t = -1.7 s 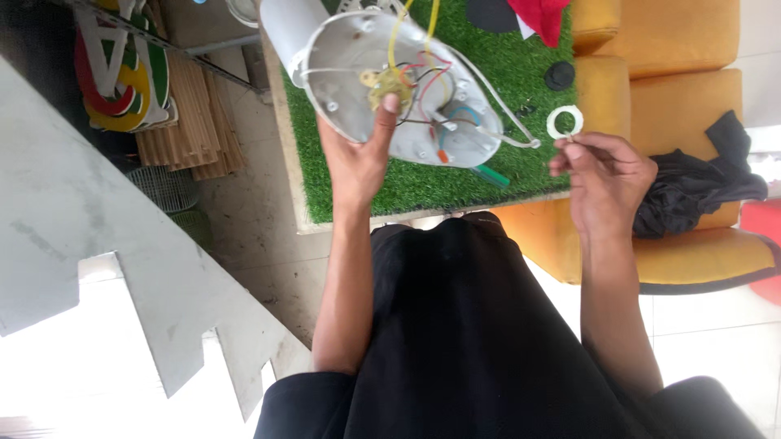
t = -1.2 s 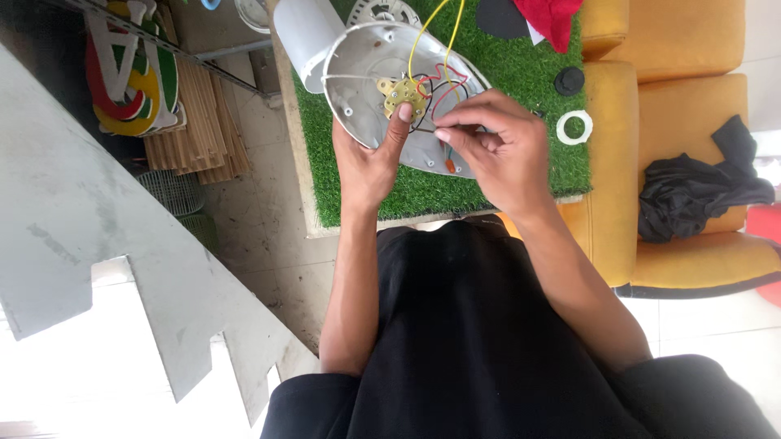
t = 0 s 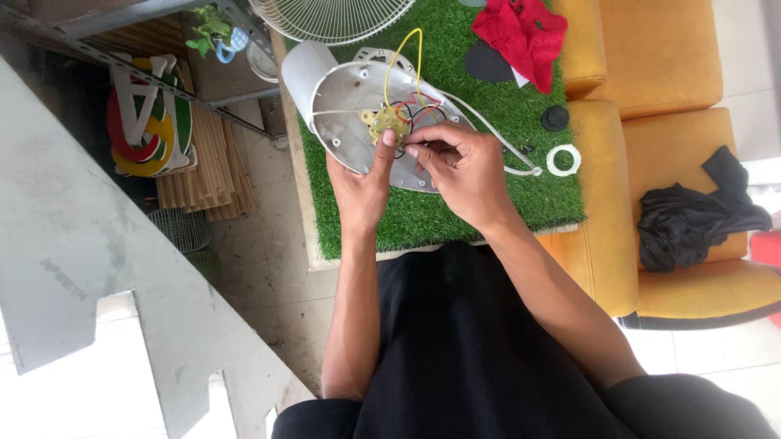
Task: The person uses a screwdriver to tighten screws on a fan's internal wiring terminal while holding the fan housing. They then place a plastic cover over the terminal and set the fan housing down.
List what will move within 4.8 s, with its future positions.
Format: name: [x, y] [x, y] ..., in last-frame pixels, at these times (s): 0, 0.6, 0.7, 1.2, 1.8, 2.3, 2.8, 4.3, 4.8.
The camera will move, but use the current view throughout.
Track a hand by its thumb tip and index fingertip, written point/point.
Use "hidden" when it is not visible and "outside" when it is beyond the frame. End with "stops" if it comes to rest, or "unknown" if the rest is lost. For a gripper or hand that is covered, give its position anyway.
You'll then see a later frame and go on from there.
white oval fan housing with wiring: [390, 126] [389, 125] [388, 123] [390, 124] [389, 130] [398, 132] [403, 130] [411, 114] [410, 102]
small silver screw: [404, 145] [419, 155] [419, 155] [421, 159] [404, 145] [405, 140] [407, 138] hidden hidden
left hand: [391, 133]/[371, 118] [386, 128]/[369, 114] [386, 127]/[368, 114] [386, 127]/[375, 119] [389, 136]/[376, 126] [395, 135]/[379, 127] [399, 134]/[384, 121] [424, 123]/[385, 81] [421, 114]/[381, 70]
right hand: [410, 151]/[408, 141] [433, 156]/[426, 152] [432, 159]/[427, 154] [431, 162]/[428, 160] [412, 150]/[408, 144] [408, 145]/[409, 145] [412, 145]/[416, 133] [438, 150]/[446, 137] [428, 125]/[432, 118]

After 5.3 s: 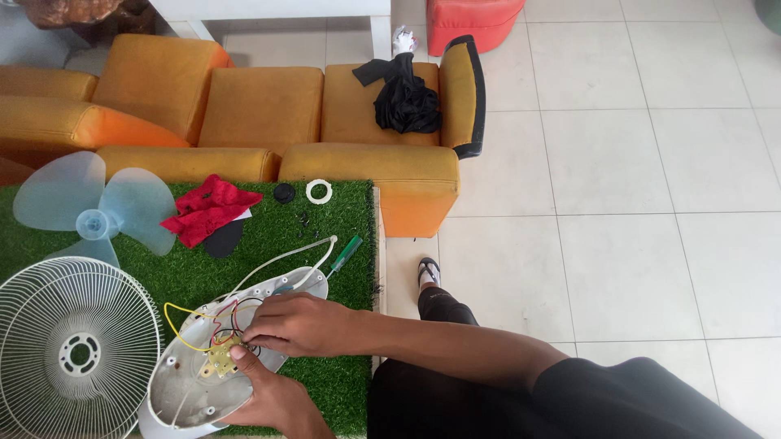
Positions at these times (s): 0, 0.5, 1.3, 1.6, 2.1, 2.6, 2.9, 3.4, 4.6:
white oval fan housing with wiring: [232, 351] [241, 353] [248, 343] [267, 337] [282, 349] [290, 335] [290, 326] stops
green-handled screwdriver: [339, 262] [339, 262] [339, 262] [339, 262] [368, 265] [387, 267] [424, 242] [369, 268] [360, 285]
left hand: [241, 348]/[194, 368] [248, 348]/[204, 372] [255, 337]/[216, 351] [287, 331]/[239, 341] [288, 341]/[248, 360] [299, 333]/[272, 349] [289, 335]/[268, 349] [289, 336]/[272, 346] [292, 330]/[260, 354]
right hand: [255, 351]/[249, 340] [265, 349]/[257, 339] [274, 338]/[268, 329] [288, 332]/[283, 322] [370, 237]/[360, 237] [406, 261]/[392, 254] [447, 223]/[427, 213] [401, 253]/[381, 235] [397, 276]/[380, 255]

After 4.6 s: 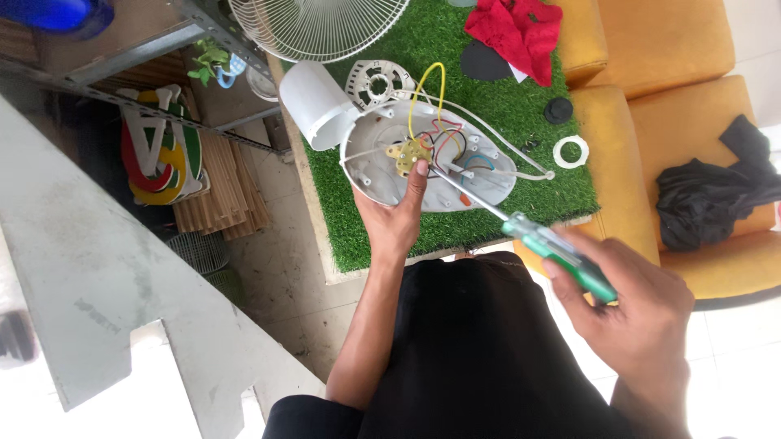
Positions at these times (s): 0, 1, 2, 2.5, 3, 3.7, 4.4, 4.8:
green-handled screwdriver: [522, 229] [485, 240] [490, 247] [492, 244] [495, 238] [495, 241] stops
left hand: [427, 167]/[384, 141] [415, 173]/[374, 143] [414, 171]/[377, 139] [414, 171]/[375, 136] [411, 169]/[375, 138] [417, 173]/[379, 137] stops
right hand: [549, 264]/[569, 237] [503, 280]/[533, 261] [515, 283]/[540, 258] [513, 276]/[542, 253] [532, 270]/[561, 250] [528, 271]/[549, 250] [525, 267]/[550, 253] [527, 273]/[555, 255]

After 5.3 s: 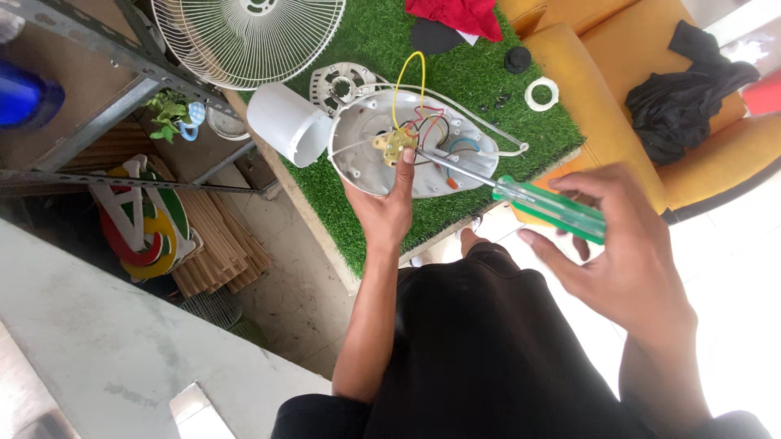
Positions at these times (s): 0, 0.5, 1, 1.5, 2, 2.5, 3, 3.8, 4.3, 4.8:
white oval fan housing with wiring: [410, 144] [411, 145] [413, 145] [408, 147] [413, 151] [418, 150] [420, 151] [419, 152] [356, 146] [355, 153]
green-handled screwdriver: [512, 193] [511, 199] [519, 187] [510, 195] [513, 197] [522, 200] [522, 202] [520, 204] [710, 123] [548, 138]
left hand: [411, 152]/[363, 128] [414, 155]/[365, 130] [416, 155]/[368, 131] [406, 155]/[364, 135] [415, 159]/[373, 136] [420, 158]/[373, 134] [424, 163]/[368, 135] [422, 162]/[372, 138] [345, 153]/[311, 144] [341, 155]/[304, 146]
right hand: [534, 228]/[558, 192] [533, 225]/[557, 197] [540, 219]/[569, 181] [534, 218]/[555, 192] [536, 226]/[552, 193] [547, 218]/[562, 192] [549, 226]/[568, 212] [537, 230]/[549, 208] [672, 161]/[676, 132] [531, 152]/[534, 146]

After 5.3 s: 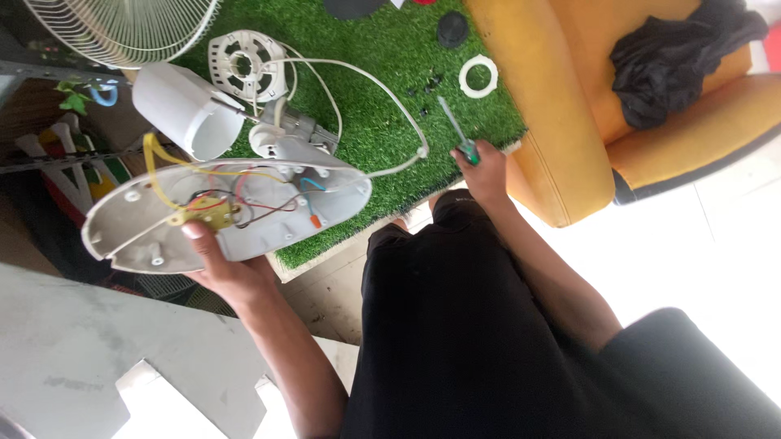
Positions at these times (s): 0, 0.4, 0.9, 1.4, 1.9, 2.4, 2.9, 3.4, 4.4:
white oval fan housing with wiring: [226, 212] [252, 209] [251, 218] [225, 257] [233, 260] [238, 256] [212, 272] [210, 277] [228, 274]
green-handled screwdriver: [461, 138] [537, 141] [352, 215] [225, 230] [234, 235] [247, 223] [247, 226] [242, 220] [370, 325]
small silver screw: hidden hidden [282, 252] [206, 267] [207, 262] [218, 252] [217, 250] hidden hidden
left hand: [194, 231]/[166, 205] [209, 227]/[183, 196] [239, 235]/[224, 205] [228, 267]/[179, 221] [241, 270]/[180, 223] [245, 267]/[182, 215] [228, 275]/[133, 237] [199, 271]/[143, 232] [213, 266]/[163, 228]
right hand: [451, 152]/[465, 151] [484, 161]/[489, 155] [293, 264]/[296, 249] [214, 275]/[211, 259] [209, 267]/[211, 254] [223, 260]/[228, 250] [222, 259]/[226, 248] [222, 259]/[235, 254] [382, 347]/[378, 326]

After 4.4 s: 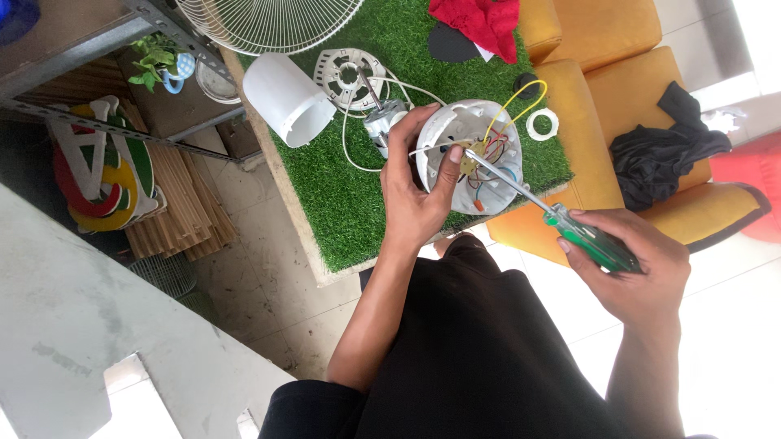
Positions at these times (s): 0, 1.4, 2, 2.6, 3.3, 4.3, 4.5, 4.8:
white oval fan housing with wiring: [471, 156] [499, 171] [514, 174] [514, 179] stops
green-handled screwdriver: [561, 219] [608, 238] [588, 255] [591, 263] [597, 260] [588, 256] [586, 256] [596, 256]
left hand: [461, 148]/[431, 110] [496, 168]/[483, 132] [504, 175]/[499, 139] [502, 176]/[493, 142] [498, 178]/[490, 145] [497, 176]/[483, 141] [494, 178]/[487, 141] [497, 180]/[488, 145]
right hand: [563, 243]/[580, 213] [625, 256]/[639, 228] [616, 274]/[618, 254] [605, 300]/[633, 271] [629, 282]/[635, 277] [620, 296]/[632, 278] [631, 279]/[619, 275] [620, 278]/[636, 267]

